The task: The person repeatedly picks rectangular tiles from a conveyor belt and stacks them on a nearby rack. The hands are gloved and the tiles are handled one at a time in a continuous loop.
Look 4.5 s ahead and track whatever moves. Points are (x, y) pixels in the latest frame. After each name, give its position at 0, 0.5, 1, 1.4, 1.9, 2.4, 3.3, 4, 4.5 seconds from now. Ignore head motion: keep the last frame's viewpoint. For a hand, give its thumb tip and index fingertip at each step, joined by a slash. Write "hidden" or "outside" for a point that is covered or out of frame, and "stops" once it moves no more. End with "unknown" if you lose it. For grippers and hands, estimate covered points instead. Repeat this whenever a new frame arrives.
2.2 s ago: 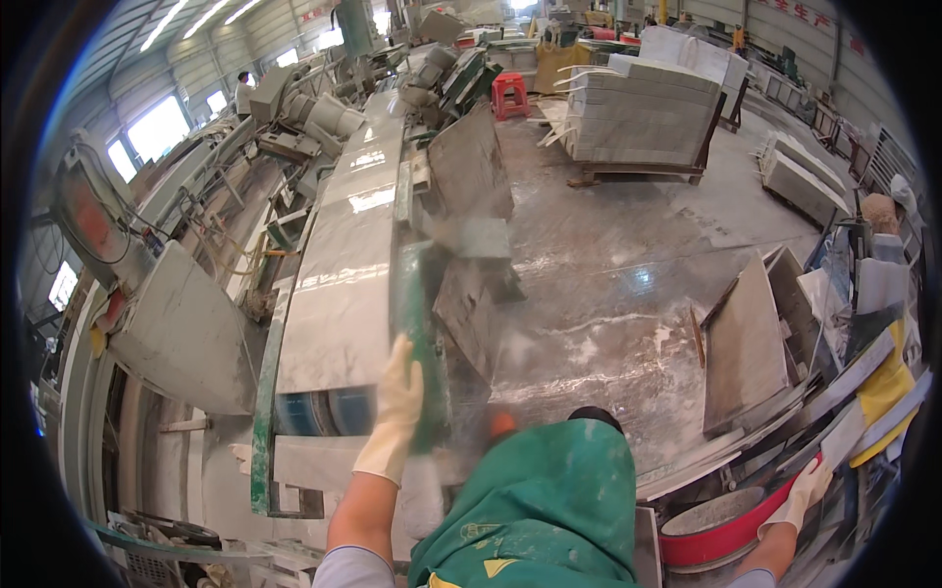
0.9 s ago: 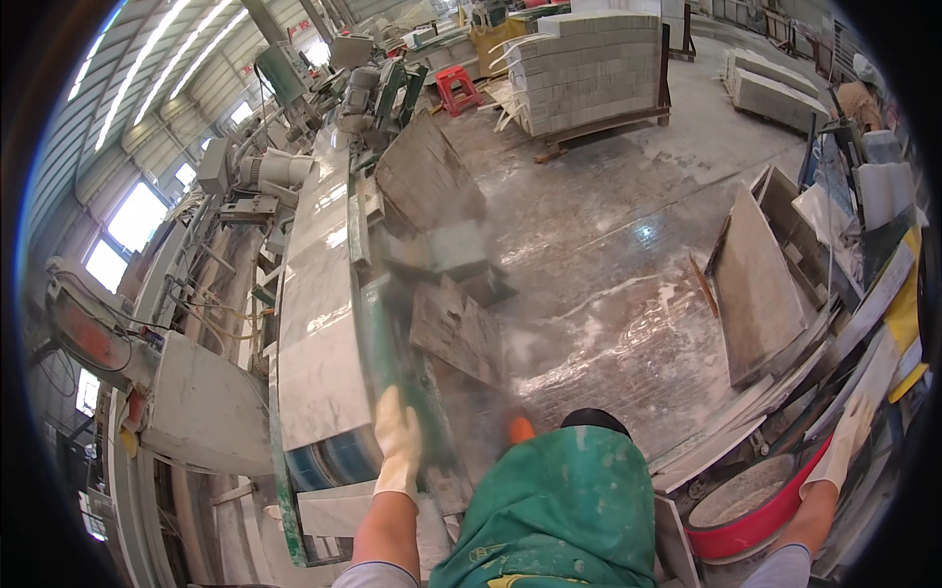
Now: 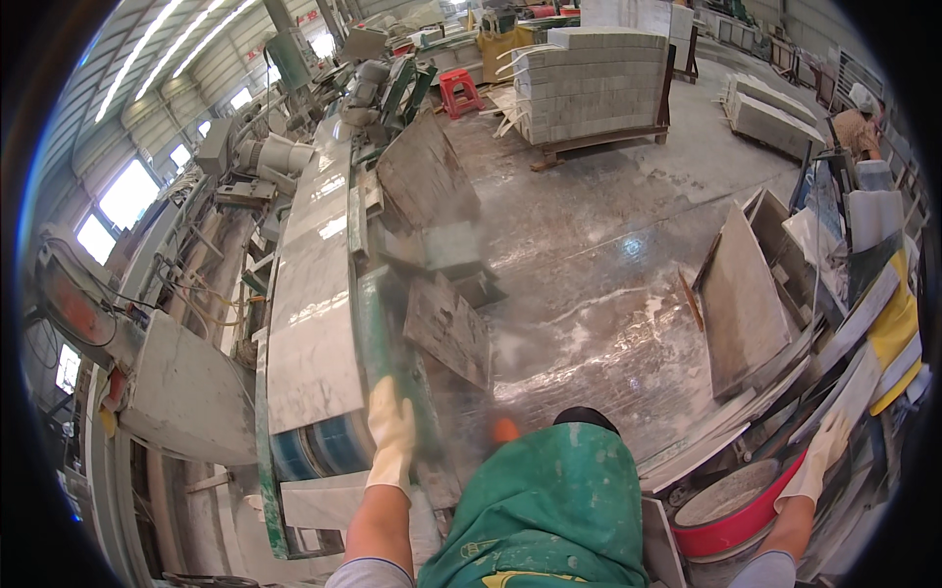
left hand: (404, 401)/(387, 378) (407, 401)/(389, 377) (410, 399)/(392, 376) (413, 398)/(394, 375) (415, 398)/(397, 376) (417, 398)/(399, 376) (420, 397)/(401, 376) stops
right hand: (832, 415)/(844, 411) (830, 418)/(841, 414) (827, 420)/(839, 415) (825, 423)/(836, 417) (822, 427)/(834, 421) (821, 430)/(831, 425) (810, 436)/(827, 432) (797, 453)/(828, 444) (835, 380)/(837, 380)

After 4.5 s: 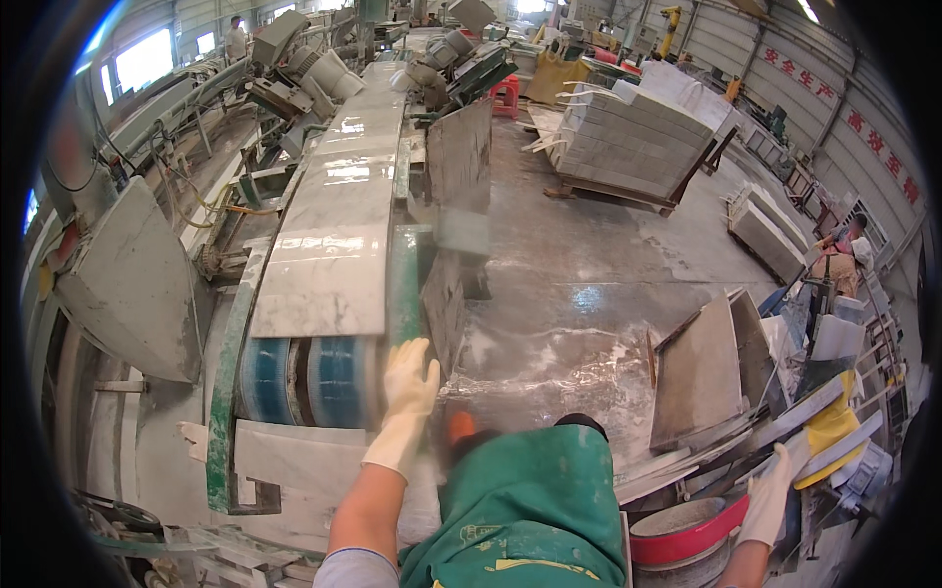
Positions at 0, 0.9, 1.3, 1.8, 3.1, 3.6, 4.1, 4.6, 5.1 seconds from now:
white rectangular marble tile: (782, 465) (310, 359) (314, 350) (311, 348) (315, 346) (321, 329) stops
left hand: (437, 362)/(426, 340) (300, 371)/(287, 361) (306, 362)/(297, 357) (299, 358)/(291, 359) (393, 360)/(382, 336) (417, 377)/(415, 351) stops
right hand: (778, 445)/(775, 449) (428, 375)/(414, 327) (611, 374)/(615, 343) (649, 403)/(656, 380) (752, 472)/(765, 468) (769, 470)/(774, 472) (760, 476)/(772, 477) stops

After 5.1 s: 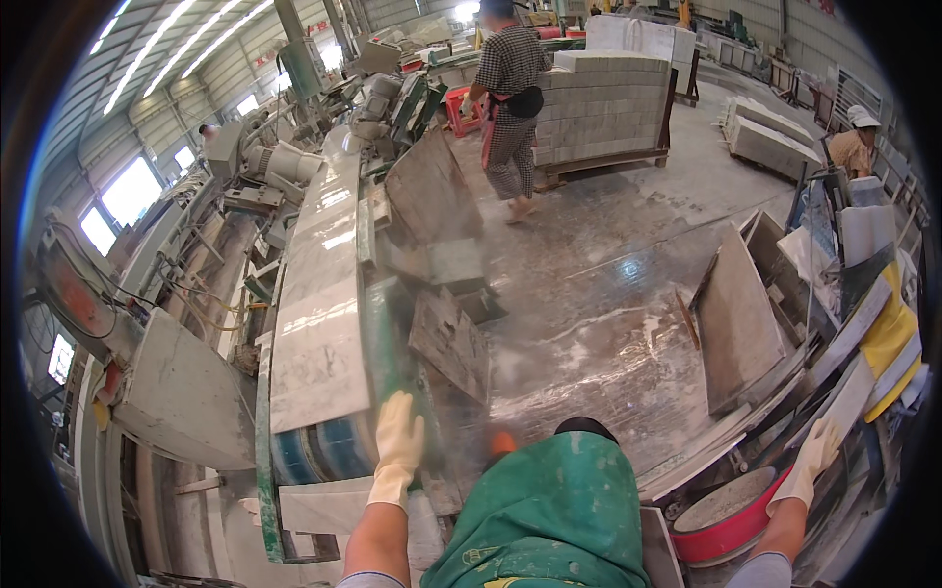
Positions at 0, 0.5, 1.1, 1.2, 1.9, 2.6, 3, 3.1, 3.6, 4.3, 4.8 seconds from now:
white rectangular marble tile: (846, 403) (846, 403) (846, 403) (846, 403) (846, 403) (846, 403) (833, 421) (833, 423) (832, 425) (624, 317) (324, 430)
left hand: (418, 419)/(410, 397) (420, 417)/(409, 397) (422, 417)/(411, 397) (422, 418)/(411, 397) (424, 417)/(412, 396) (428, 417)/(415, 396) (432, 418)/(421, 397) (433, 418)/(422, 398) (433, 418)/(424, 400) (446, 380)/(442, 362) (335, 434)/(321, 427)
right hand: (819, 423)/(833, 421) (818, 425)/(831, 423) (813, 429)/(827, 426) (812, 430)/(826, 427) (809, 436)/(824, 432) (804, 442)/(820, 438) (799, 443)/(823, 440) (795, 444)/(824, 443) (789, 457)/(814, 462) (650, 363)/(662, 321) (398, 432)/(366, 394)

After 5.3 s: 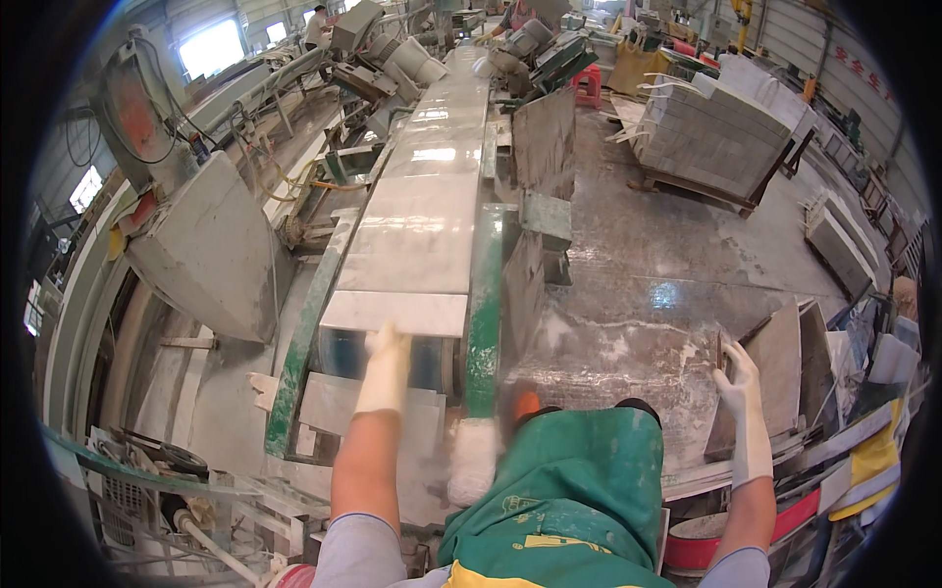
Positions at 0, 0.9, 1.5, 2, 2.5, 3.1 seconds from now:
left hand: (389, 318)/(376, 312) (370, 310)/(374, 323) (502, 345)/(508, 317) (487, 346)/(484, 315) (484, 346)/(479, 314) (490, 346)/(493, 320)
right hand: (718, 372)/(726, 345) (729, 440)/(737, 424) (801, 501)/(812, 502) stops

